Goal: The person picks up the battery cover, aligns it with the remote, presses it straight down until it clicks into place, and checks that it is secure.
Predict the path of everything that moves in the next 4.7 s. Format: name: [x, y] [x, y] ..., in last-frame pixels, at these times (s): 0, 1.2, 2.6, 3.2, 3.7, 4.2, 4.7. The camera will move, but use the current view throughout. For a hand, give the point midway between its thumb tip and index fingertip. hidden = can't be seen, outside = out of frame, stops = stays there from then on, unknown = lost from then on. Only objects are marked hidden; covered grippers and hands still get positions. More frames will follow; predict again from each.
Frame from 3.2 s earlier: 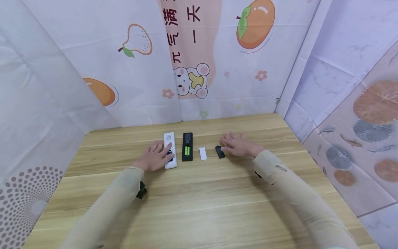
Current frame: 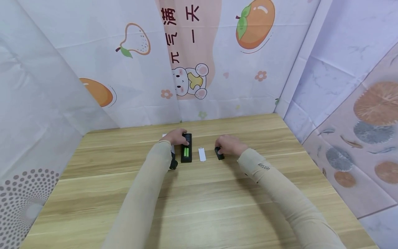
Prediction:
right hand: [217, 152] [217, 152] [216, 152] [216, 151] [213, 149] [213, 149] [210, 148]

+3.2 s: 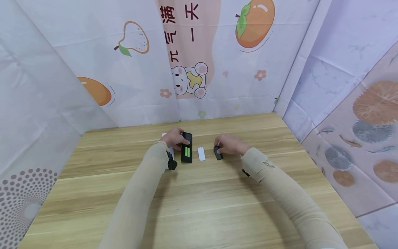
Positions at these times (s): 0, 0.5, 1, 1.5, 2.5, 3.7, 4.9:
black battery cover: [218, 153] [216, 152] [215, 151] [212, 151] [201, 150] [191, 151] [188, 151]
right hand: [215, 150] [213, 149] [213, 148] [209, 147] [198, 146] [188, 147] [184, 149]

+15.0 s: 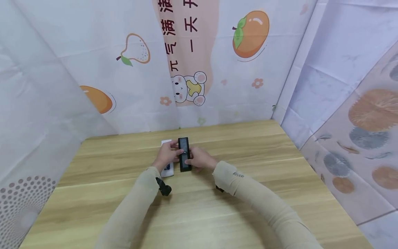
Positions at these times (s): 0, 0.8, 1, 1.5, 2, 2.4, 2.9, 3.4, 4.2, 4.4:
left hand: [179, 146] [179, 147] [180, 148] [181, 149] [181, 150] [181, 151] [181, 151] [181, 148] [168, 146] [164, 146]
right hand: [184, 158] [185, 161] [185, 161] [185, 162] [185, 162] [185, 162] [185, 162] [189, 154] [199, 152] [199, 153]

